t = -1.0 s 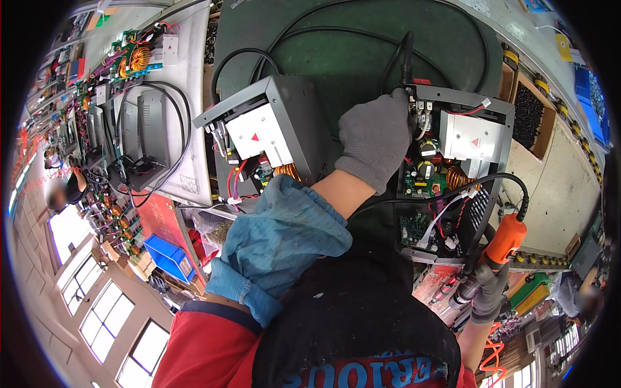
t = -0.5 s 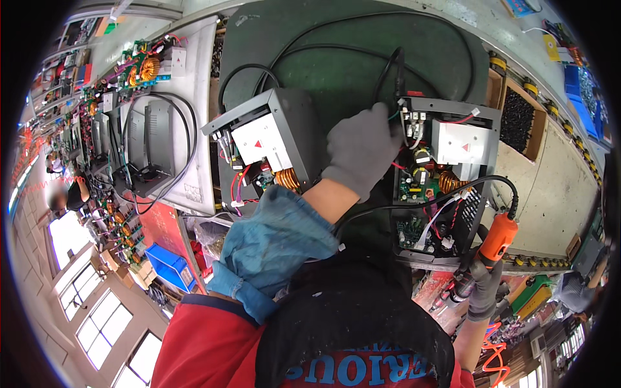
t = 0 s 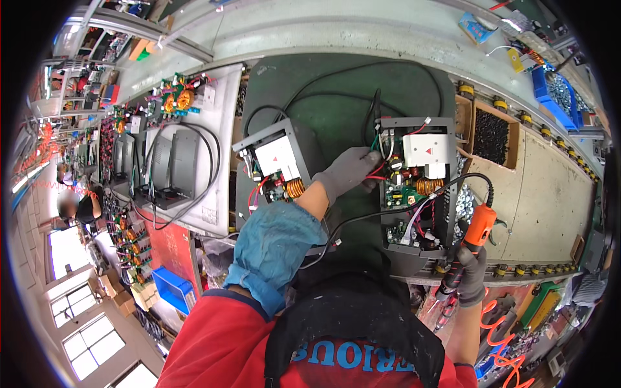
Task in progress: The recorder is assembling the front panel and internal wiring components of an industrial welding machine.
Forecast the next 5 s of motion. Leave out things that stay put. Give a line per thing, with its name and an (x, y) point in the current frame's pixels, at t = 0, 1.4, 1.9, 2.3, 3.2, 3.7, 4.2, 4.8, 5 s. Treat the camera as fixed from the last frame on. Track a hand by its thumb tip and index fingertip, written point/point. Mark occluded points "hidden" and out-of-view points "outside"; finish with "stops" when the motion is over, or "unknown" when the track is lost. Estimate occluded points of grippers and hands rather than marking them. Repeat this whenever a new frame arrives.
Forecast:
orange electric screwdriver: (474, 239) (458, 309) (437, 353) (441, 354) (332, 324) (254, 286) (131, 261) (153, 235) (153, 235)
open gray welding machine chassis: (277, 170) (303, 203) (341, 205) (387, 235) stops
dark green work pallet: (344, 145) (339, 196) (360, 206) (392, 201) stops
left hand: (379, 157)/(381, 167) (350, 217)/(341, 192) (374, 263)/(384, 241) (324, 265)/(330, 247) (194, 262)/(205, 263) (129, 285)/(136, 279) (133, 291)/(130, 289) (184, 243)/(171, 239) (181, 250)/(169, 246)
right hand: (463, 250)/(459, 242) (455, 284)/(457, 273) (437, 331)/(460, 280) (444, 330)/(467, 286) (558, 335)/(539, 313) (299, 280)/(321, 229) (151, 267)/(153, 255) (190, 231)/(182, 225) (209, 220)/(202, 213)

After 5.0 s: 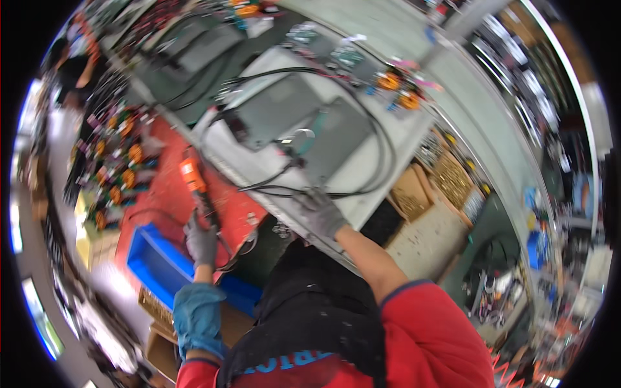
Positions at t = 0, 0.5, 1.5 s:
orange electric screwdriver: (196, 186) (233, 203) hidden
white work pallet with gray panels: (310, 136) (364, 166) (418, 223)
left hand: (213, 225)/(195, 209) (317, 240)/(321, 221) (398, 291)/(404, 279)
right hand: (303, 217)/(295, 203) (345, 254)/(337, 241) (414, 295)/(416, 288)

